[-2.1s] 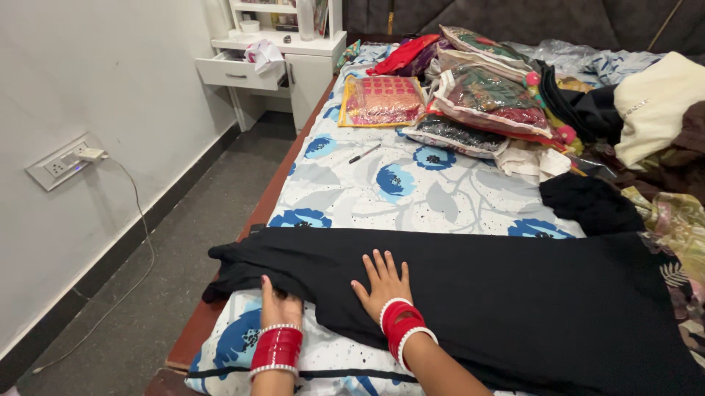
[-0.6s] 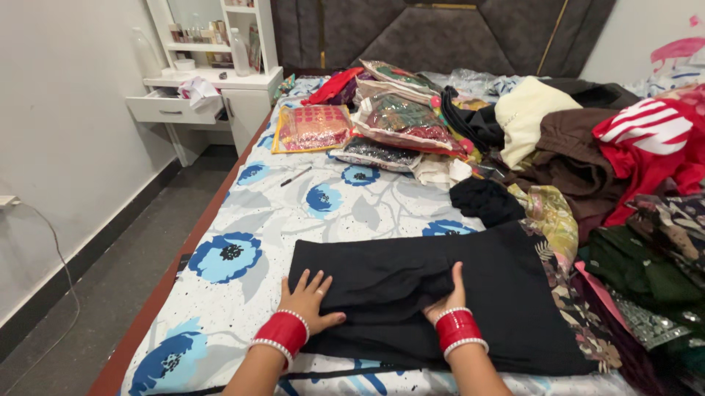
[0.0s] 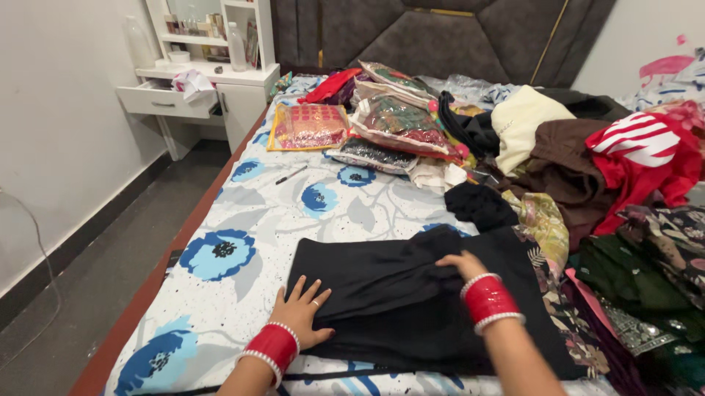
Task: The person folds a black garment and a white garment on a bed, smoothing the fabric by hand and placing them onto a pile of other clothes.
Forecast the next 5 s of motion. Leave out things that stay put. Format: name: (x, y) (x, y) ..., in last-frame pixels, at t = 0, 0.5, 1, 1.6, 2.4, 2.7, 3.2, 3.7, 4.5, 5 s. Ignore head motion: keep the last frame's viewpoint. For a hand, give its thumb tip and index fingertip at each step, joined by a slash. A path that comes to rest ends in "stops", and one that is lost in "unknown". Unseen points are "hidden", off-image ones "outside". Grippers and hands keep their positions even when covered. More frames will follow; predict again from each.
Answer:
black garment with floral hem: (430, 306) (429, 298) (440, 294) (409, 301) (400, 298) (397, 295) (394, 283) stops
left hand: (333, 335)/(327, 290) (346, 343)/(358, 307) (341, 329)/(322, 284) (277, 323)/(287, 297) (337, 255)/(318, 237) (313, 235)/(289, 220) (379, 266)/(381, 235) (335, 250)/(315, 231) (328, 248)/(315, 232) (335, 272)/(319, 250)
right hand: (442, 259)/(451, 256) (498, 273)/(519, 258) (487, 272)/(516, 244) (428, 291)/(440, 269) (436, 270)/(445, 252) (437, 266)/(444, 250) (434, 264)/(441, 248) (431, 262)/(439, 246) (431, 262)/(439, 244) (441, 274)/(450, 255)

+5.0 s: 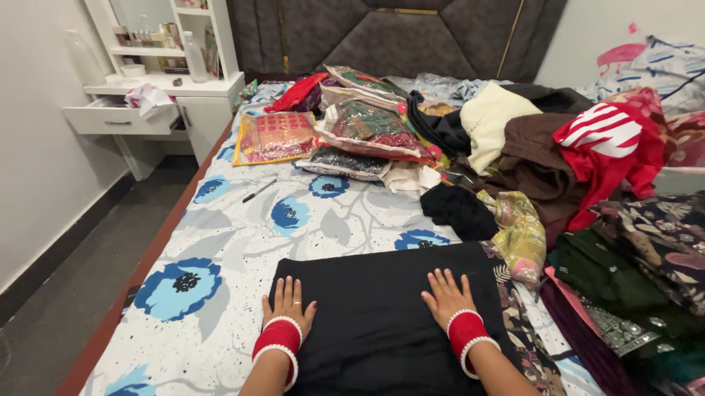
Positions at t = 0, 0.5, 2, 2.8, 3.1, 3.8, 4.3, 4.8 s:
black garment with floral hem: (391, 321) (391, 321) (391, 321) (391, 321) (391, 321) (358, 337) (318, 296) (277, 336)
dark floral print garment: (655, 231) (655, 231) (520, 225) (459, 300) (452, 309) (450, 306) (413, 301) (374, 309)
left hand: (314, 303)/(295, 279) (474, 271)/(461, 267) (414, 285)/(431, 302) (431, 321)/(423, 304) (429, 335)/(416, 303) (302, 319)/(264, 301) (259, 231)/(255, 235) (272, 294)/(242, 273)
right hand: (426, 294)/(434, 273) outside (555, 184)/(586, 168) (496, 282)/(507, 259) (468, 295)/(466, 263) (448, 290)/(455, 265) (389, 292)/(403, 264) (334, 307)/(350, 274)

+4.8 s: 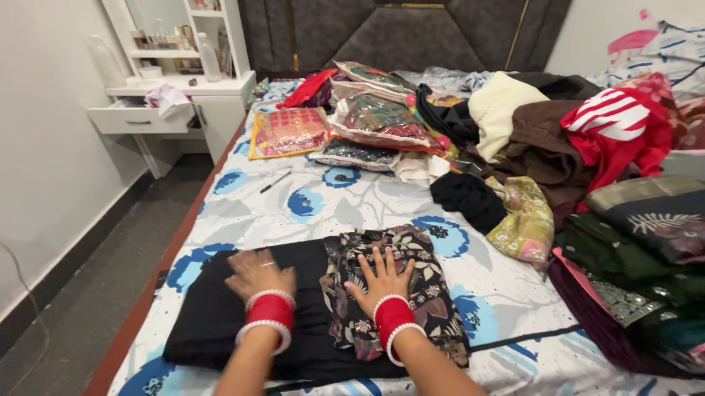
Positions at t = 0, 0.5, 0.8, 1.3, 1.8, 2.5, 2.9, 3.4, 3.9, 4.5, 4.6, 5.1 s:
black garment with floral hem: (297, 308) (264, 308) stops
dark scarf with gold border: (655, 220) (655, 220) (688, 221) (632, 170) (507, 165) (425, 265) (403, 276) (397, 287) (398, 275) stops
left hand: (291, 274)/(263, 255) (405, 277)/(384, 252) (412, 286)/(384, 252) (412, 286)/(384, 253) (409, 295)/(384, 263) (387, 302)/(373, 298) (375, 301)/(373, 307) (338, 275)/(352, 278) (370, 245)/(358, 247) (358, 255)/(342, 239) (373, 248)/(359, 227) (386, 256)/(370, 238)
right hand: (349, 285)/(363, 255) (459, 251)/(453, 248) (622, 241)/(649, 210) (667, 159)/(680, 154) (557, 71)/(554, 91) (479, 196)/(482, 201) (387, 271)/(385, 238) (358, 294)/(367, 272) (429, 270)/(438, 238) (371, 277)/(376, 245) (375, 281)/(376, 247) (391, 268)/(396, 242)

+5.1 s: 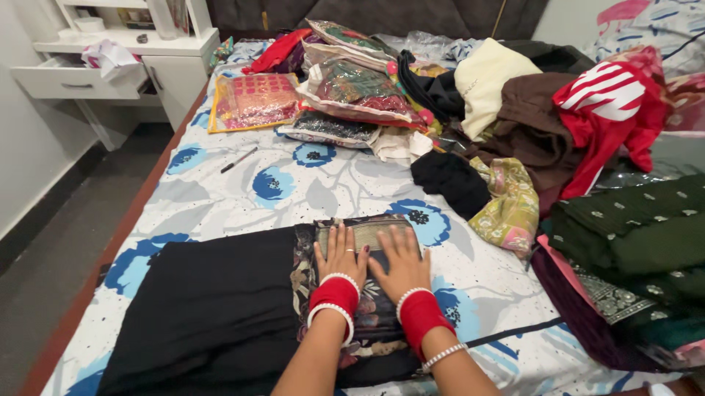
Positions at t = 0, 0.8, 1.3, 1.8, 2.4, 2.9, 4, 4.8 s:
black garment with floral hem: (220, 310) (220, 310) (241, 315) (301, 283) (371, 261) (380, 275) (360, 288) (336, 283)
left hand: (363, 248)/(346, 227) (318, 268)/(309, 248) (167, 298)/(111, 296) (318, 198)/(311, 190) (438, 256)/(437, 252) (367, 243)/(367, 232) (405, 284)/(387, 249) (265, 253)/(265, 257)
right hand: (368, 263)/(374, 233) (327, 280)/(337, 244) (319, 296)/(327, 252) (327, 295)/(335, 257) (342, 306)/(346, 284) (380, 287)/(377, 272) (375, 222)/(378, 222) (383, 244)/(399, 241)

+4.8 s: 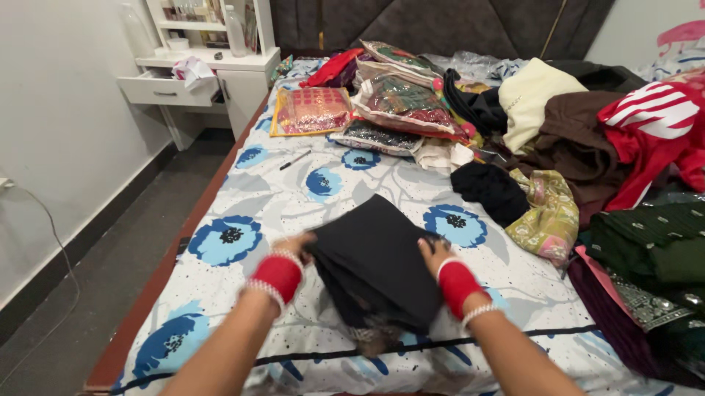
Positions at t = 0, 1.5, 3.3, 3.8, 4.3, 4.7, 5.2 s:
black garment with floral hem: (374, 270) (345, 265) outside (676, 245) stops
left hand: (315, 237)/(313, 242) (324, 269)/(268, 271) (673, 277)/(630, 254) (405, 275)/(390, 261) (392, 274)/(361, 247) (431, 241)/(407, 208) (448, 162)/(447, 142)
right hand: (419, 240)/(434, 240) (385, 238)/(416, 228) outside (486, 261)/(486, 251) (425, 273)/(434, 253) (429, 228)/(438, 213) (426, 203)/(434, 191)

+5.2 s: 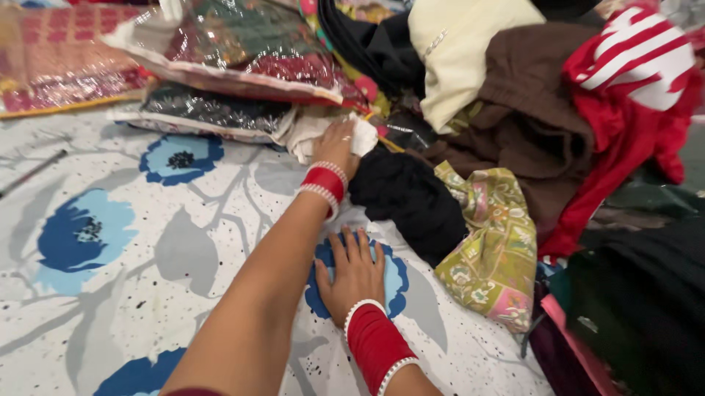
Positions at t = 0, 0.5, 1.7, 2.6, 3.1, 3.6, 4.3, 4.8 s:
white trousers: (325, 137) (321, 149) outside hidden hidden hidden hidden hidden
left hand: (353, 155)/(350, 122) (326, 194)/(323, 192) outside outside unknown
right hand: (320, 263)/(334, 232) (326, 268)/(337, 240) outside unknown

